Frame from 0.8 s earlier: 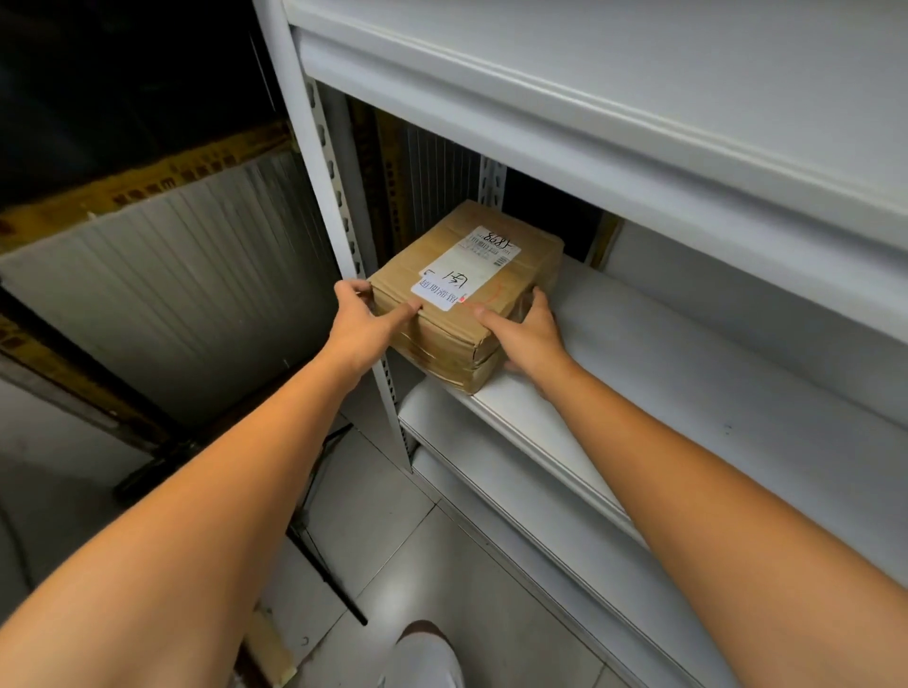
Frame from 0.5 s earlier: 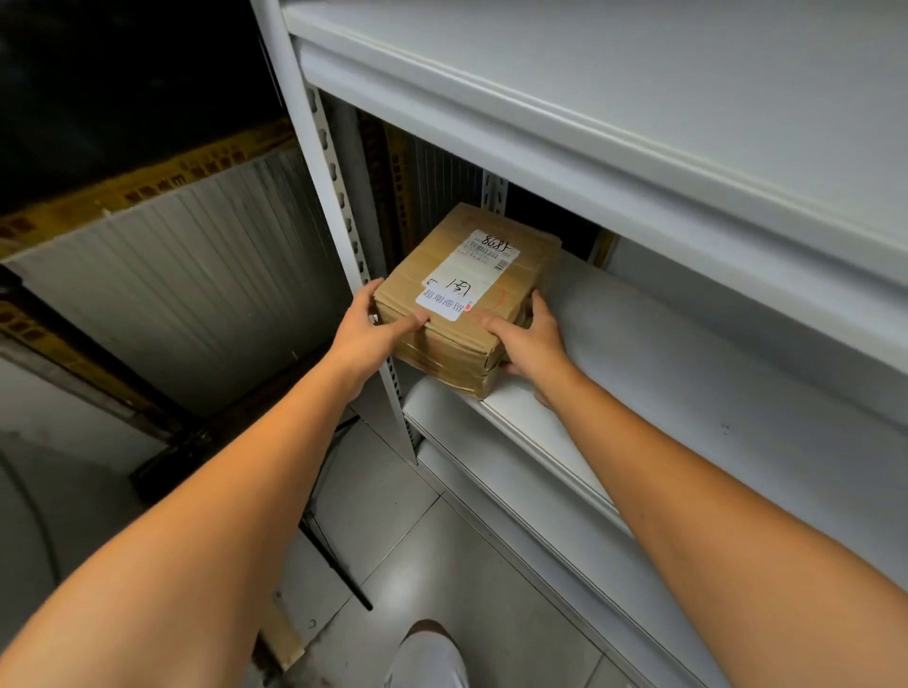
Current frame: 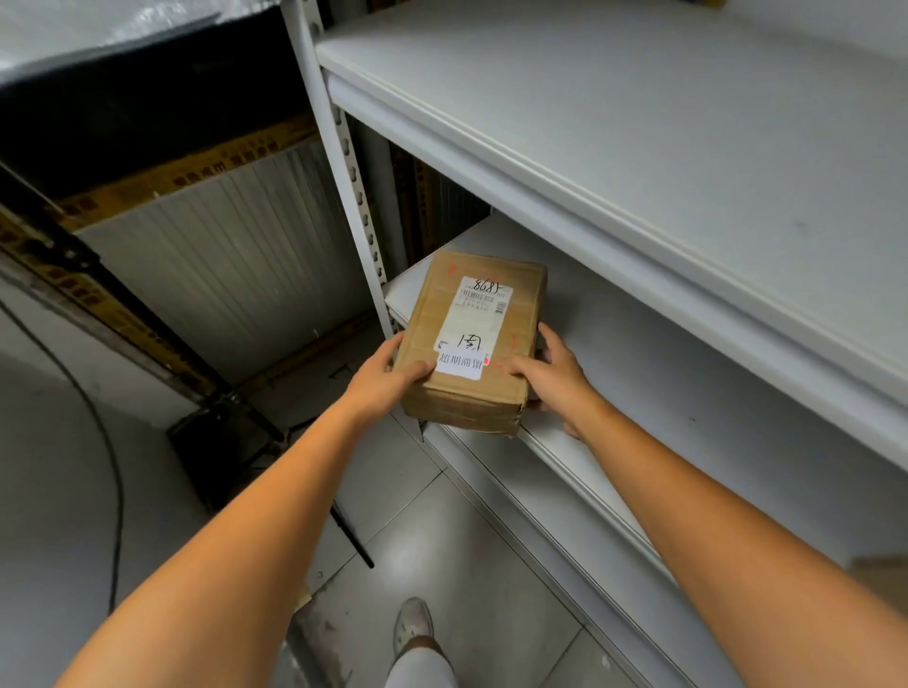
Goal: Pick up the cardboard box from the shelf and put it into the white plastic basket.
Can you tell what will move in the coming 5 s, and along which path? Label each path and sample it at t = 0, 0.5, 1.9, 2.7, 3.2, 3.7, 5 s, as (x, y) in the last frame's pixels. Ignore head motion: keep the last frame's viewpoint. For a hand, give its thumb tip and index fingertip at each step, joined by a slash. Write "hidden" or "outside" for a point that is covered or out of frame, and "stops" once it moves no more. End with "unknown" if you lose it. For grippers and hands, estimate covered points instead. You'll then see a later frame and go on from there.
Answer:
taped cardboard box with handwritten label: (472, 340) (473, 330) outside hidden hidden hidden hidden
left hand: (435, 356)/(408, 328) (443, 325)/(418, 299) outside unknown
right hand: (501, 366)/(526, 322) (503, 331)/(514, 301) outside unknown

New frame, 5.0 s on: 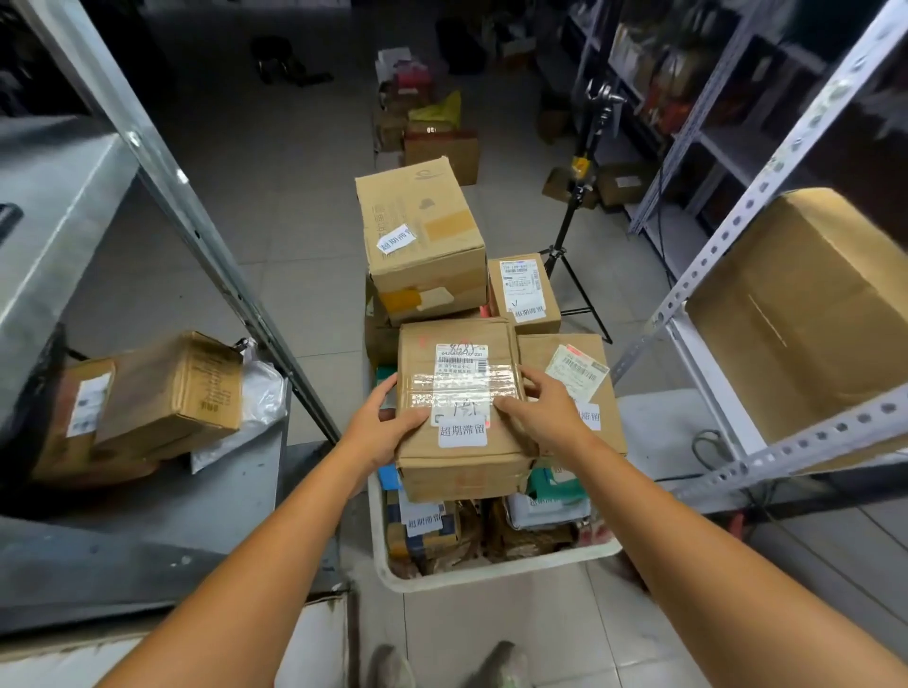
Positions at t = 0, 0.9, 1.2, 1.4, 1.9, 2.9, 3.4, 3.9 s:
taped cardboard box with handwritten label: (461, 406) (473, 406) (482, 410) (487, 412) stops
flat cardboard box with red-marked shipping label: (572, 393) (572, 393) (572, 393) (572, 393) (572, 393) (618, 414) (611, 414) (590, 407)
left hand: (428, 410)/(397, 373) (436, 404)/(408, 373) (438, 400)/(420, 369) (447, 388)/(434, 352) (494, 386)/(487, 349) (556, 413)/(553, 387) (606, 427)/(571, 382) (579, 424)/(548, 372)
right hand: (498, 399)/(505, 368) (511, 400)/(519, 375) (530, 391)/(541, 367) (555, 389)/(565, 359) (597, 408)/(614, 380) (619, 454)/(628, 416) (627, 444)/(654, 403) (618, 438)/(635, 398)

